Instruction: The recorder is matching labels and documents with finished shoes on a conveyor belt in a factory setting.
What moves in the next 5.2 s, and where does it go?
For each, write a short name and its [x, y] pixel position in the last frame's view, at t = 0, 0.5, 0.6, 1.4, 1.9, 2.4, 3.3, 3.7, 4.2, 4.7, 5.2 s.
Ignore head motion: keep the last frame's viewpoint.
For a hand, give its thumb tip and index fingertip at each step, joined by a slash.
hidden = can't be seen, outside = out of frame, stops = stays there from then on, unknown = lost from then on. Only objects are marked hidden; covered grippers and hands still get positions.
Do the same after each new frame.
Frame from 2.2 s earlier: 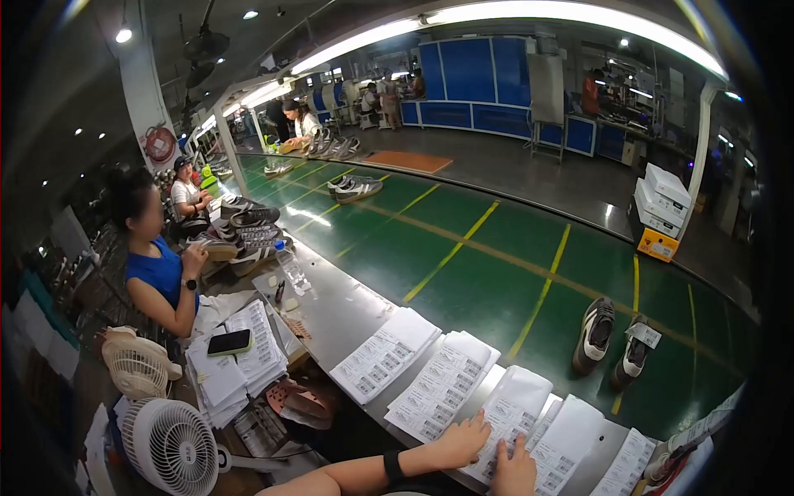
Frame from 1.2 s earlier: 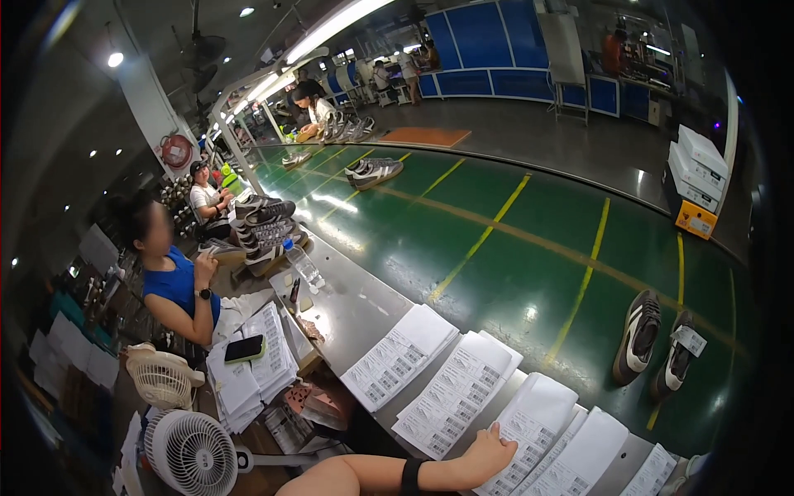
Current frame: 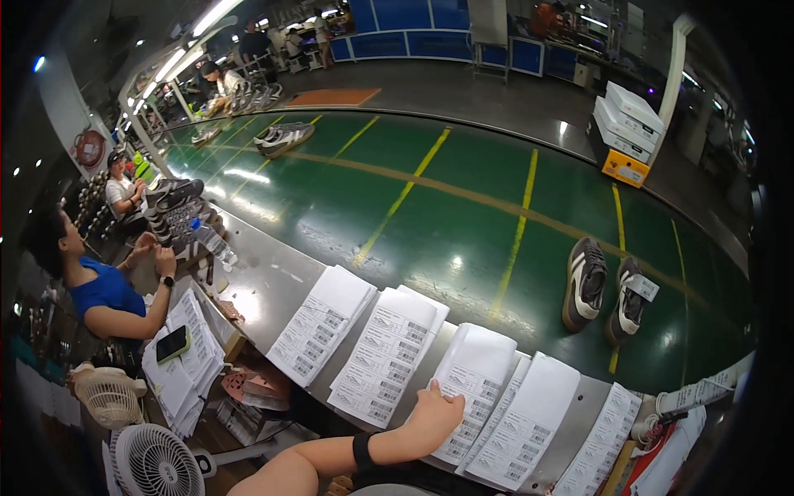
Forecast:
half-used barcode label sheet: [471, 388] [471, 388] [471, 388] [471, 388] [471, 388] [471, 388] [469, 392] [467, 396] [485, 399] stops
left hand: [443, 413]/[444, 405] [429, 435]/[436, 403] [432, 430]/[437, 400] [395, 359]/[401, 295] [393, 350]/[416, 313] [476, 482]/[517, 463] [458, 382]/[482, 333] [449, 392]/[494, 342] [436, 438]/[481, 382] outside unknown

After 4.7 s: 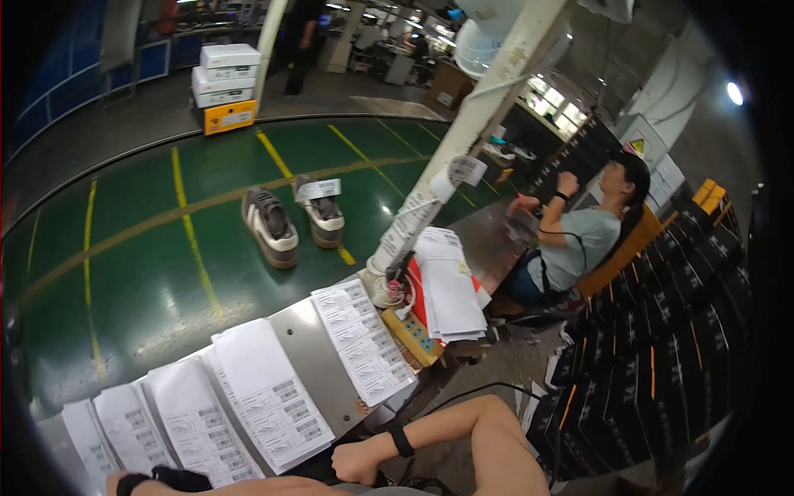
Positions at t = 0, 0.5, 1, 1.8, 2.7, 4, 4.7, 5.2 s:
brown sneaker with white stripes: hidden hidden hidden hidden [126, 276] [157, 278] [164, 293] [169, 330]
right hand: [365, 484]/[358, 472] [375, 478]/[366, 466] [283, 448]/[285, 431] [231, 436]/[240, 422] [244, 446]/[257, 436] [245, 422]/[248, 414] [164, 332]/[158, 316] [165, 292]/[158, 284]

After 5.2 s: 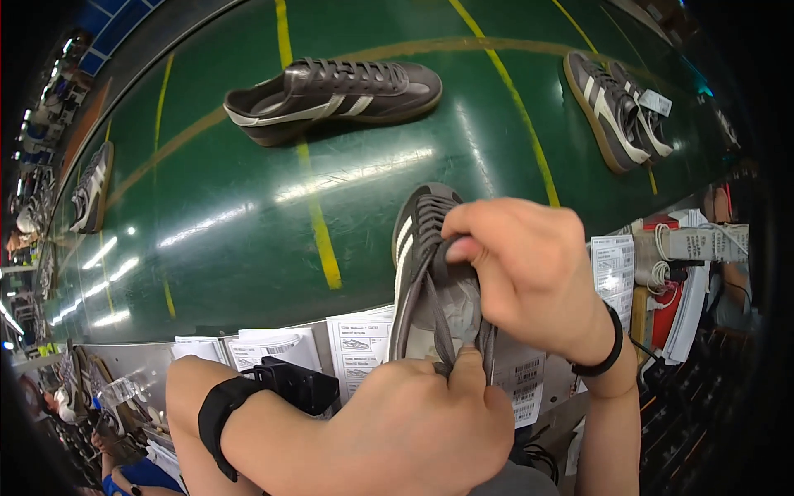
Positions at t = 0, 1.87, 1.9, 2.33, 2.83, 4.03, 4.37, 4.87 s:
brown sneaker with white stripes: [333, 97] [421, 147] [422, 116] [471, 116] [551, 136] stops
brown sneaker with white stripes: [440, 285] [546, 158] [545, 152] [547, 183] [547, 183] [547, 183] [547, 183] [569, 178]
white barcode label: hidden hidden hidden [604, 373] [604, 373] [604, 370] [640, 395] [642, 117]
left hand: [463, 439]/[442, 433] [391, 312]/[387, 308] [382, 267]/[381, 254] [354, 171]/[376, 139] [578, 344]/[599, 328] [578, 349]/[611, 331] [571, 357]/[607, 325] [513, 222]/[519, 198]
right hand: [469, 242]/[459, 228] [497, 227]/[512, 198] [503, 218]/[512, 203] [563, 339]/[582, 317] [607, 367]/[617, 360] [614, 372]/[621, 369] [642, 410]/[648, 410] [606, 225]/[646, 175]

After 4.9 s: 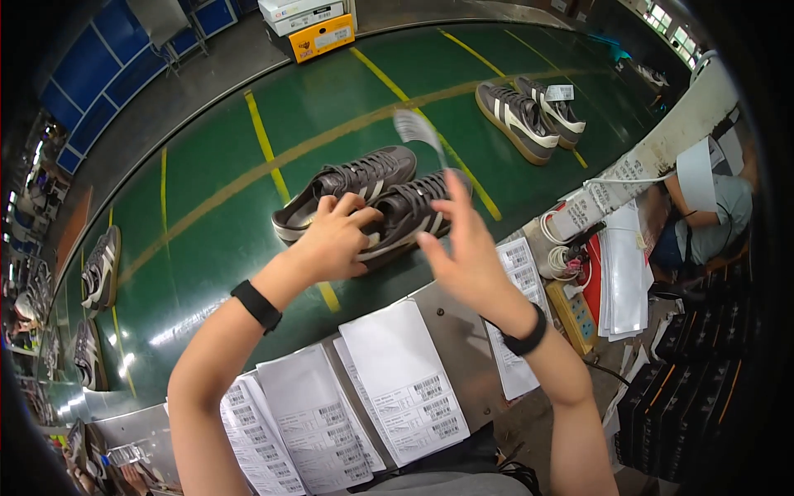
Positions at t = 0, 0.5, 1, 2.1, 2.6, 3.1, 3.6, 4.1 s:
brown sneaker with white stripes: [344, 186] [344, 186] [364, 184] [354, 241] [367, 178] [363, 187] stops
brown sneaker with white stripes: [407, 217] [411, 278] [443, 191] [412, 218] stops
white barcode label: [419, 130] [385, 181] [465, 102] [371, 113] [371, 120] [420, 239] [474, 182] [470, 190]
half-used barcode label sheet: [316, 419] [316, 419] [316, 419] [316, 419] [316, 419] [316, 419] [316, 419] [372, 422]
left hand: [359, 272]/[360, 252] [411, 390]/[400, 375] [307, 234]/[317, 210] [358, 367]/[353, 351] [311, 236]/[320, 230] [341, 458]/[351, 420] [282, 466]/[245, 417] [260, 457]/[231, 410]
right hand: [430, 243]/[456, 177] [423, 240]/[414, 178] [460, 176]/[484, 125] [389, 225]/[418, 135] [370, 257]/[383, 175] [458, 207]/[456, 220] [482, 184]/[492, 153] [348, 383]/[356, 368]

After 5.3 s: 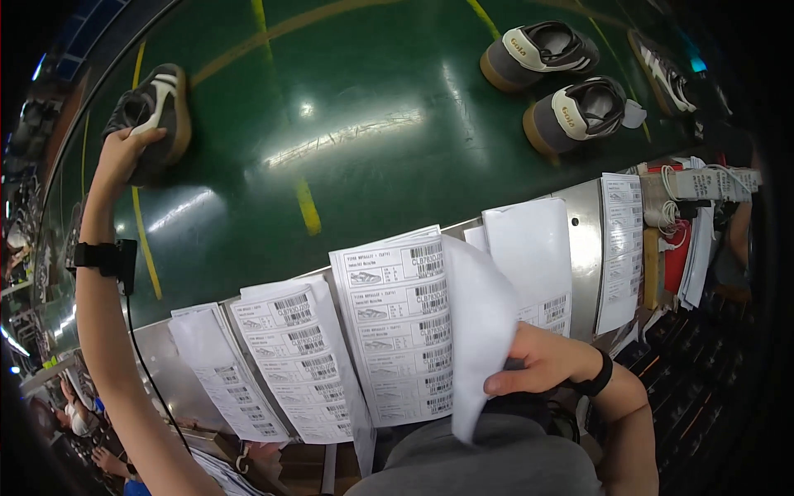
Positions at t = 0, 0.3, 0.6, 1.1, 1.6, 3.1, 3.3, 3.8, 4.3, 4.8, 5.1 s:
brown sneaker with white stripes: [127, 118] [291, 121] [455, 38] stops
brown sneaker with white stripes: [161, 118] [420, 129] [430, 116] [450, 211] [462, 202] [519, 31] stops
rubber-banded bundle of label sheets: hidden hidden hidden hidden hidden [277, 289] [277, 289] [273, 290] [270, 320] hidden outside
half-used barcode label sheet: [481, 329] [419, 329] [431, 346] hidden hidden [428, 324] stops
left hand: [157, 130]/[152, 140] [390, 243]/[373, 201] [417, 221]/[405, 190] [512, 380]/[478, 357] [509, 324]/[479, 278] [354, 436]/[342, 397] [349, 409]/[315, 375] [344, 389]/[268, 361] [335, 400]/[250, 364] [368, 461]/[279, 373] outside/[471, 456]
right hand: [478, 395]/[458, 370] [419, 393]/[406, 375] [490, 204]/[481, 178] [469, 160]/[462, 144] [511, 81]/[492, 75] [421, 348]/[418, 326] [407, 350]/[391, 330] [328, 280]/[328, 272] [254, 243]/[262, 226] unknown

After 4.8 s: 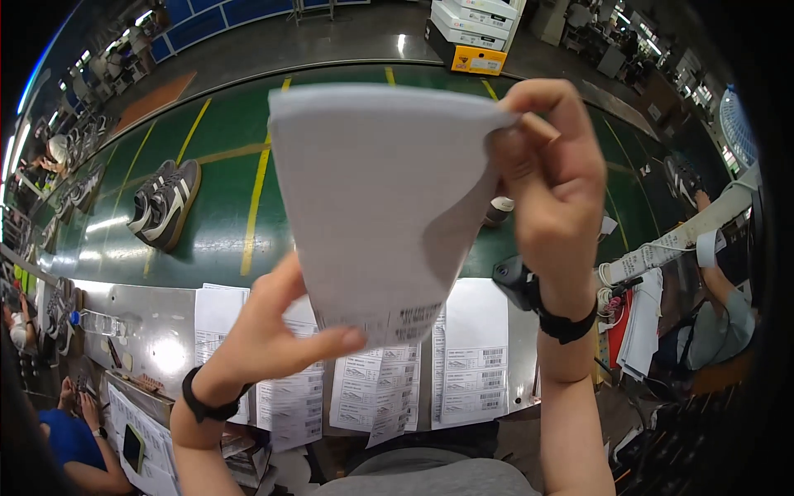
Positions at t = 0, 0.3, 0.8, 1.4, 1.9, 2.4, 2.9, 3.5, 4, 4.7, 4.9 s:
brown sneaker with white stripes: [171, 205] [171, 205] [171, 205] [171, 205] [171, 205] [171, 205] [180, 202] [344, 193] [349, 212] [352, 198] [378, 168]
brown sneaker with white stripes: [149, 198] [149, 198] [149, 198] [149, 198] [149, 198] [149, 198] [156, 190] [283, 181] [283, 181] [283, 181] [293, 188]
white barcode label: hidden [426, 350] [487, 332] [502, 160] [507, 155] [514, 149] stops
rubber-banded bundle of label sheets: [378, 217] [417, 254] [427, 186] [392, 219] [496, 248] [278, 367] [266, 352] stops
left hand: [351, 320]/[331, 261] [402, 280]/[404, 290] [427, 230]/[422, 264] [379, 266]/[390, 272] [386, 412]/[387, 364] [245, 370]/[248, 348] [169, 254]/[156, 237] [335, 271]/[325, 255] [394, 339]/[374, 320] [377, 315]/[371, 282] [308, 255]/[291, 231]
right hand: [490, 132]/[496, 102] [488, 315]/[483, 293] [538, 342]/[556, 354] [507, 164]/[545, 145] [515, 289]/[518, 249] [309, 391]/[307, 374] [388, 377]/[379, 342] [394, 283]/[390, 261] [359, 238]/[368, 230] [386, 199]/[378, 196] [389, 154]/[388, 152]

